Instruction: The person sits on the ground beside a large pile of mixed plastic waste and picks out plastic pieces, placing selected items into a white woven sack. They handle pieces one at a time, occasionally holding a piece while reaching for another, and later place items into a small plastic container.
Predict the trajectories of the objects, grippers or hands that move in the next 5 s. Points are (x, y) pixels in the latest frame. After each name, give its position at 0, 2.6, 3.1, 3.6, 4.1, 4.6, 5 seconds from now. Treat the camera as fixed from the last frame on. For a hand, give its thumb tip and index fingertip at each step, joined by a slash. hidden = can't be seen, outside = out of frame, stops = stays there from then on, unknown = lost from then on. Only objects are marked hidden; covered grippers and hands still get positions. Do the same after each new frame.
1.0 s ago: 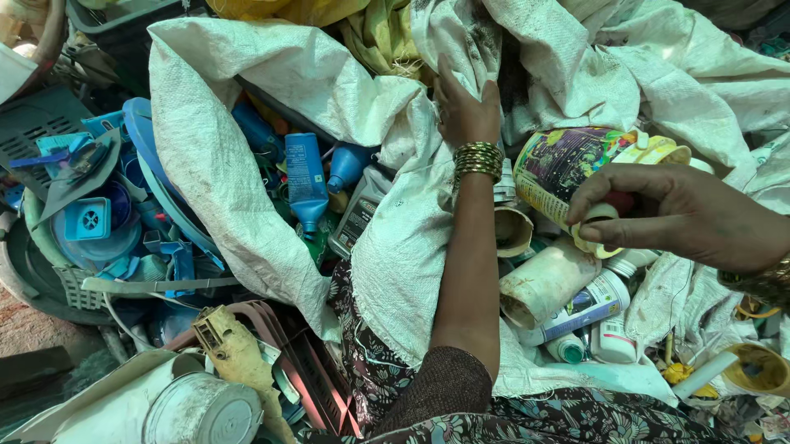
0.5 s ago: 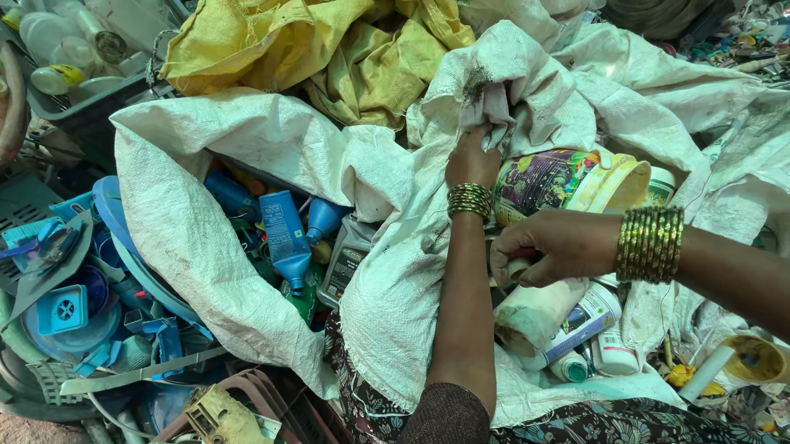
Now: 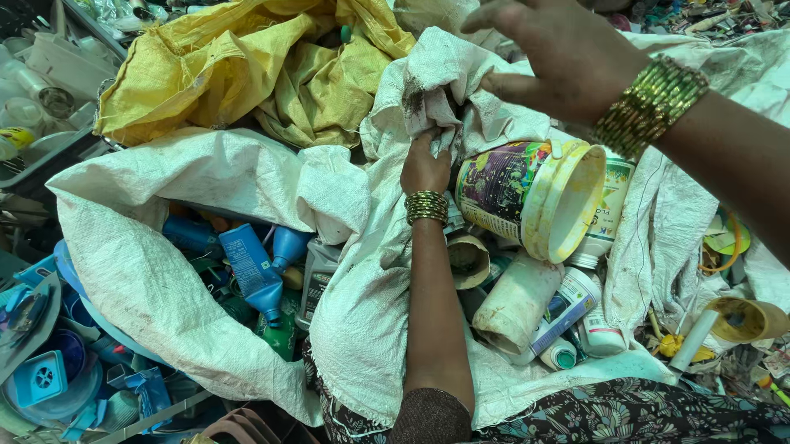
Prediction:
cream flat plastic strip: hidden (783, 348) (783, 348) (783, 348) (783, 348) (783, 348) (786, 385)
dark grey plastic panel: hidden (689, 358) outside hidden hidden hidden outside
right hand: (510, 118)/(489, 60) (724, 370)/(761, 351) outside (740, 425)/(756, 423) outside (729, 410)/(754, 405) (699, 364)/(720, 341)

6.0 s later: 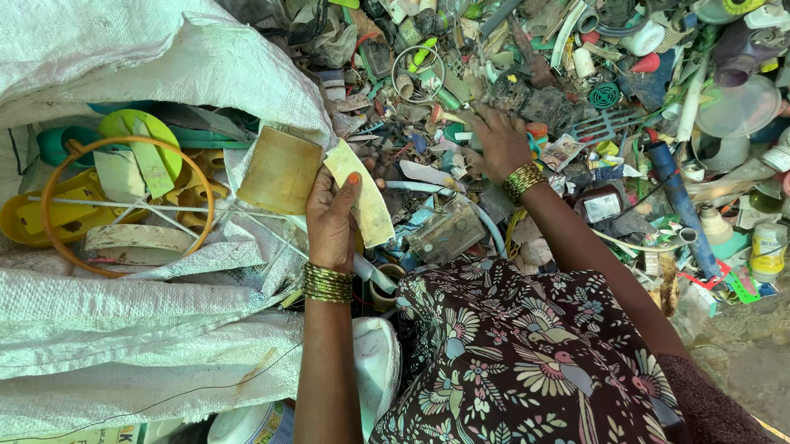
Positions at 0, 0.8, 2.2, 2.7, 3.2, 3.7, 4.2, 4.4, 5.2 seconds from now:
cream stick with red cap: (447, 116) hidden (339, 174) (338, 178) (339, 180) (344, 192) (336, 199) (330, 195) (340, 183)
short white plastic tube: hidden hidden hidden hidden hidden (408, 142) (313, 178) stops
left hand: (354, 177)/(351, 155) (350, 179)/(348, 158) (350, 180)/(347, 156) (349, 181)/(346, 158) (348, 182)/(347, 159) (312, 178)/(343, 159) (329, 188)/(330, 166) (338, 190)/(333, 165) (341, 198)/(330, 166)
right hand: (466, 151)/(465, 112) (460, 125)/(456, 104) (427, 167)/(416, 138) (434, 191)/(425, 155) (479, 154)/(480, 136) (419, 130)/(410, 100) (421, 157)/(415, 136) (438, 171)/(433, 151) (355, 166)/(342, 151)

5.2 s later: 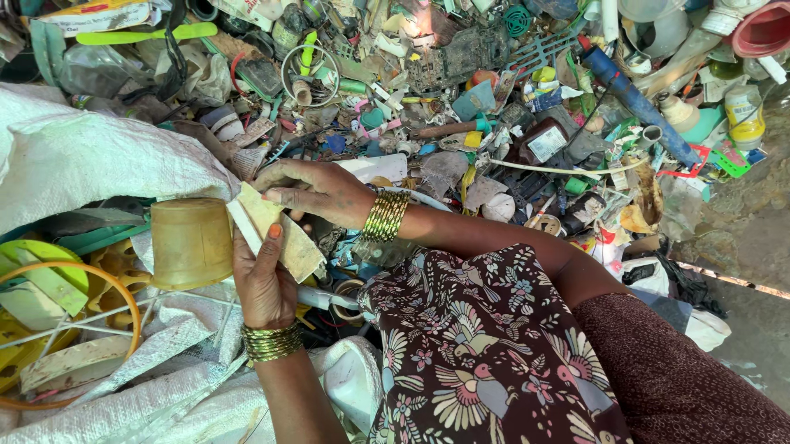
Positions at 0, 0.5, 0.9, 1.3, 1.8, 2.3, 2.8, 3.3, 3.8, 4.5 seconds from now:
cream flat plastic strip: (284, 234) (288, 229) (294, 232) (298, 224) (294, 230) (299, 223) (292, 229) (294, 236) (294, 237) (297, 243)
cream stick with red cap: (280, 207) (281, 197) (285, 198) (289, 191) (284, 197) (289, 190) (284, 195) (282, 214) (282, 217) (287, 211)
short white plastic tube: (244, 224) (249, 223) (255, 224) (260, 216) (255, 224) (260, 217) (253, 222) (250, 221) (255, 231) (251, 217)
white plastic shard: hidden hidden hidden hidden hidden hidden hidden (308, 95) (300, 188) (271, 246)
thin metal ring: (310, 75) (344, 69) (370, 64) (399, 64) (446, 64) (501, 8) (510, 34) stops
left hand: (274, 230)/(255, 200) (275, 223)/(264, 197) (281, 225)/(266, 199) (282, 219)/(271, 190) (278, 224)/(266, 198) (283, 219)/(269, 191) (271, 223)/(267, 195) (251, 239)/(262, 197) (243, 245)/(261, 201) (268, 227)/(277, 205)
right hand: (269, 197)/(255, 184) (264, 91)/(237, 40) (315, 110)/(301, 87) (439, 68)/(439, 50) (229, 117)/(180, 93) (462, 63)/(446, 44) (309, 90)/(290, 76) (312, 75)/(314, 63) (297, 163)/(288, 152) (359, 91)/(351, 56)

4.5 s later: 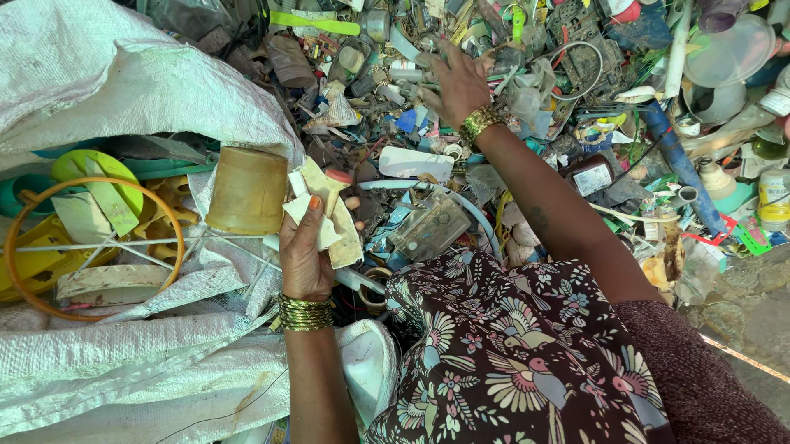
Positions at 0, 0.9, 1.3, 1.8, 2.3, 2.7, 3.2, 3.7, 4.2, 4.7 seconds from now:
long thin white plastic strip: hidden hidden (500, 79) (320, 227) stops
right hand: (420, 93)/(420, 59) (449, 78)/(456, 53) (474, 76)/(481, 70) (360, 132)/(348, 119) (414, 77)/(416, 33) (380, 116)/(369, 103) (460, 74)/(450, 39) (433, 65)/(421, 36) (476, 106)/(476, 100) (394, 79)/(413, 34)

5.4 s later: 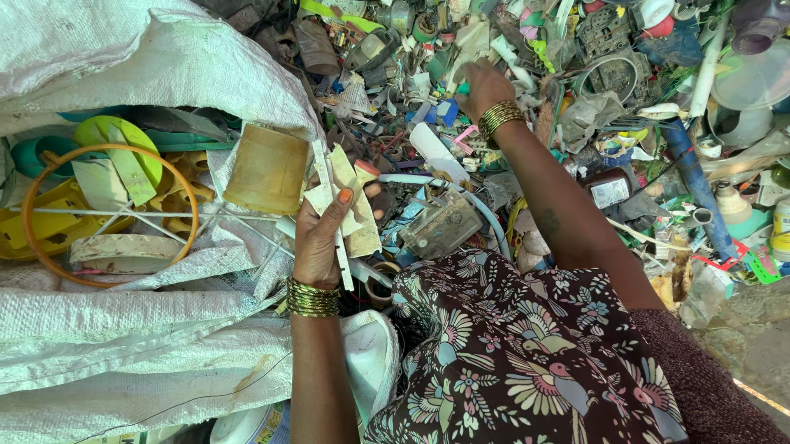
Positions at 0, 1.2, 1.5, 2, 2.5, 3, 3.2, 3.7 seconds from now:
right hand: (454, 92)/(457, 80) (513, 133)/(510, 125) (570, 93)/(568, 76) (490, 88)/(500, 58) (444, 99)/(458, 78) (441, 95)/(455, 60) (464, 86)/(473, 58) (491, 73)/(494, 38)

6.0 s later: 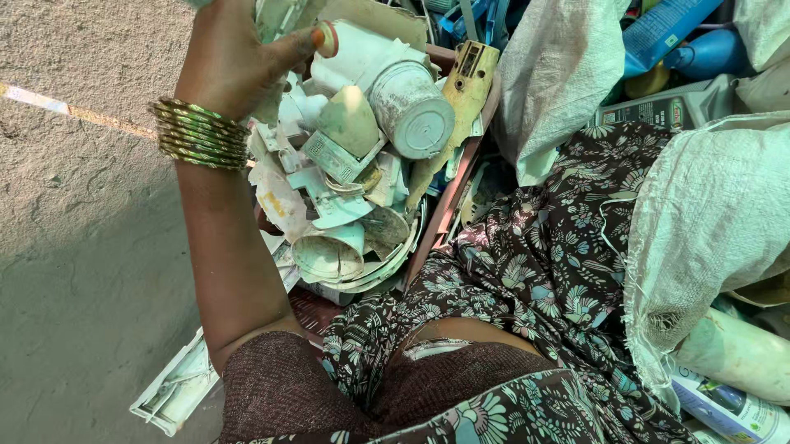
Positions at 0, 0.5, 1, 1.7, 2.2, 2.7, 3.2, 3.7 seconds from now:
cream flat plastic strip: hidden (284, 92) (302, 96) (336, 104) (336, 104) hidden hidden hidden
cream stick with red cap: (325, 39) (328, 68) (337, 93) (348, 126) (348, 126) hidden hidden hidden
long thin white plastic strip: hidden (307, 27) (377, 135) (377, 135) (377, 135) hidden hidden hidden
small green bottle cap: hidden hidden hidden (625, 204) outside hidden hidden hidden
left hand: (326, 38)/(308, 16) (325, 69)/(294, 36) (433, 49)/outside (628, 196)/(645, 196) outside outside outside outside

